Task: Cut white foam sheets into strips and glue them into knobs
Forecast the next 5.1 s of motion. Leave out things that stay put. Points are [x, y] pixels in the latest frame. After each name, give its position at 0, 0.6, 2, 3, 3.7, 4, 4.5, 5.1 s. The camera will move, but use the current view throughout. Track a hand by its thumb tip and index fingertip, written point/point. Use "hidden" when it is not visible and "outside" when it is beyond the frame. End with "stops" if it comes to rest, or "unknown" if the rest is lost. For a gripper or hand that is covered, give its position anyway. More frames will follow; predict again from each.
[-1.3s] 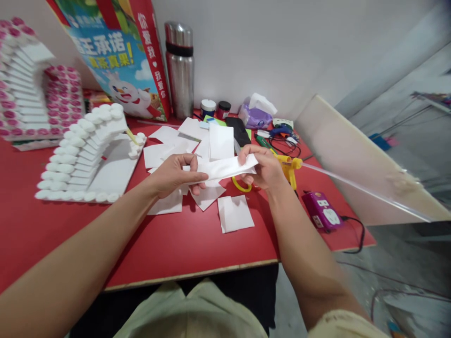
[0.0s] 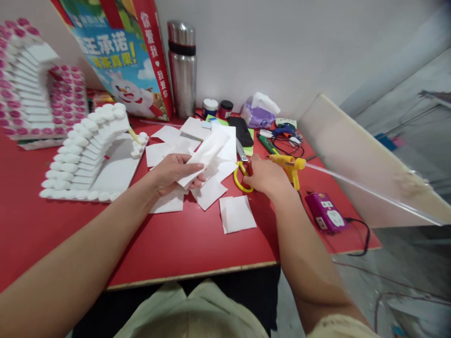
yellow-handled scissors: [244, 169] [262, 140] [236, 173] [236, 173] [248, 162] [248, 165] [246, 171] [243, 182]
white foam sheet: [204, 158] [198, 148] [203, 153] [195, 164] [177, 149] [177, 145] hidden hidden
left hand: [211, 167]/[204, 170] [204, 158]/[198, 162] [208, 161]/[204, 164] [207, 162]/[204, 164] [186, 140]/[177, 127] [186, 146]/[167, 119] [190, 144]/[189, 123] [197, 148]/[199, 134]
right hand: [248, 178]/[251, 167] [250, 153]/[255, 138] [225, 186]/[227, 174] [227, 186]/[229, 174] [243, 160]/[248, 159] [247, 168]/[252, 165] [221, 160]/[224, 155] [228, 156]/[225, 146]

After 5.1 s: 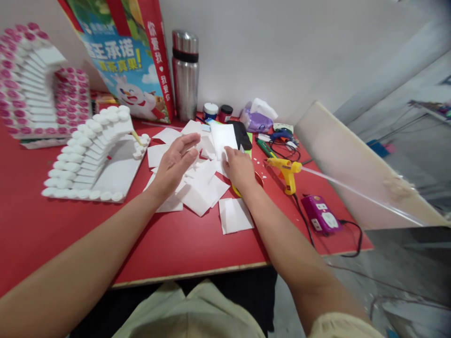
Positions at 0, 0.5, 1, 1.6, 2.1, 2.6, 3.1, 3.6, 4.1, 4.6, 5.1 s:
white foam sheet: [224, 142] [241, 131] [215, 145] [214, 146] [215, 146] [214, 147] [215, 154] [217, 162] [218, 163] [214, 161] [215, 160]
left hand: [198, 150]/[201, 137] [203, 155]/[205, 142] [202, 154]/[194, 136] [197, 159]/[201, 140] [199, 156]/[201, 146] [196, 154]/[198, 143] [197, 153]/[199, 150] [195, 148]/[189, 156] [193, 150]/[198, 144] [203, 161]/[194, 151] [204, 162]/[199, 156]
right hand: [227, 159]/[224, 149] [259, 133]/[250, 137] [238, 143]/[228, 145] [234, 156]/[234, 146] [234, 156]/[234, 147] [236, 154]/[235, 148] [238, 153]/[236, 151] [243, 147]/[244, 151] [240, 155]/[236, 155] [228, 165]/[232, 140] [229, 162]/[227, 158]

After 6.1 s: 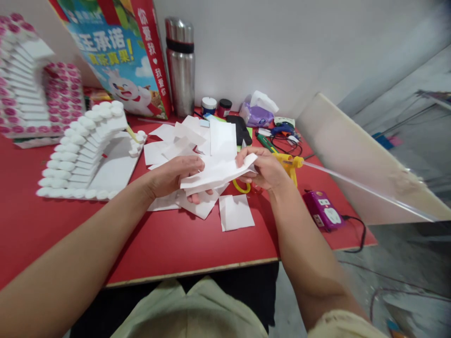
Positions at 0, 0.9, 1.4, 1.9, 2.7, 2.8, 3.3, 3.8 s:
yellow-handled scissors: [242, 184] [242, 184] [242, 169] [263, 140] [241, 171] stops
white foam sheet: [218, 174] [213, 172] [204, 159] [198, 144] [205, 150] [205, 150] [204, 154] [203, 155]
left hand: [207, 165]/[206, 175] [214, 185]/[211, 187] [209, 169]/[206, 173] [202, 156]/[200, 156] [207, 162]/[204, 163] stops
right hand: [240, 160]/[242, 165] [232, 150]/[238, 153] [244, 177]/[246, 164] [250, 152]/[256, 135] [232, 186]/[232, 177] [231, 185]/[230, 177] [226, 186]/[228, 175] [227, 184]/[228, 177]

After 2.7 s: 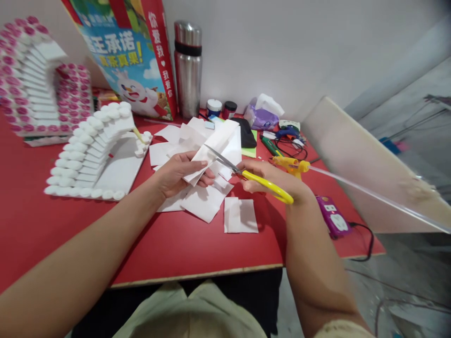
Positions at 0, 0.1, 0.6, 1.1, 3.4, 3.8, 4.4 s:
yellow-handled scissors: [248, 175] [247, 174] [243, 174] [244, 174] [248, 188] stops
white foam sheet: [233, 145] [233, 145] [233, 145] [233, 145] [226, 136] [225, 135] [237, 143]
left hand: [212, 164]/[209, 166] [213, 165]/[211, 166] [211, 165]/[211, 167] [212, 165]/[211, 167] [196, 158]/[196, 139] [199, 158]/[199, 142] [200, 159]/[199, 141]
right hand: [237, 190]/[237, 180] [236, 189]/[235, 180] [232, 190]/[232, 178] [232, 187]/[233, 180] [218, 150]/[237, 133] [237, 140]/[234, 139] [244, 143]/[248, 139]

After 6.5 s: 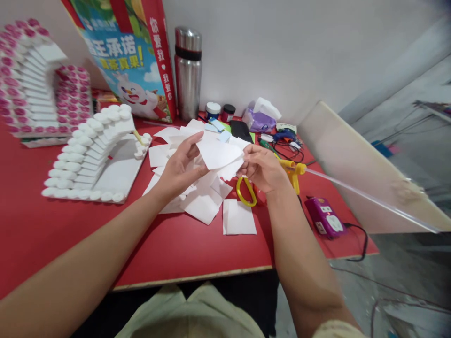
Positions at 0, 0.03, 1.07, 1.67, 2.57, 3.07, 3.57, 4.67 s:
white foam sheet: [220, 153] [219, 153] [198, 155] [211, 161] [223, 164] [220, 170] [218, 167] [223, 167]
left hand: [213, 167]/[206, 132] [214, 168]/[208, 134] [196, 167]/[204, 148] [202, 156]/[198, 152] [199, 159]/[199, 152] [193, 153]/[196, 159] [206, 162]/[202, 156] [206, 168]/[206, 161]
right hand: [242, 158]/[246, 158] [239, 160]/[243, 160] [219, 157]/[219, 150] [231, 158]/[231, 155] [242, 158]/[239, 153] [251, 146]/[241, 160] [238, 158]/[239, 151] [246, 166]/[244, 160]

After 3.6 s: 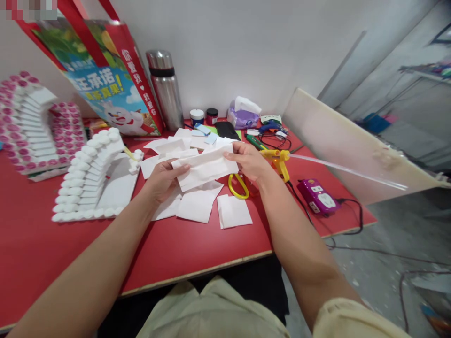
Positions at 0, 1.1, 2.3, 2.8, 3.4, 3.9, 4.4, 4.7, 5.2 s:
yellow-handled scissors: [240, 183] [240, 183] [240, 183] [237, 177] [247, 155] [222, 168] stops
white foam sheet: [205, 168] [208, 167] [206, 177] [197, 163] [180, 148] [184, 150] [193, 159] stops
left hand: [192, 166]/[189, 161] [193, 171]/[192, 165] [204, 183]/[199, 189] [198, 168]/[196, 173] [186, 155]/[183, 158] [187, 157]/[185, 160] [196, 163]/[193, 168] stops
right hand: [221, 156]/[222, 150] [229, 162]/[227, 157] [240, 167]/[232, 166] [240, 183]/[242, 169] [239, 165]/[242, 155] [216, 181]/[217, 173] [216, 184]/[217, 175] stops

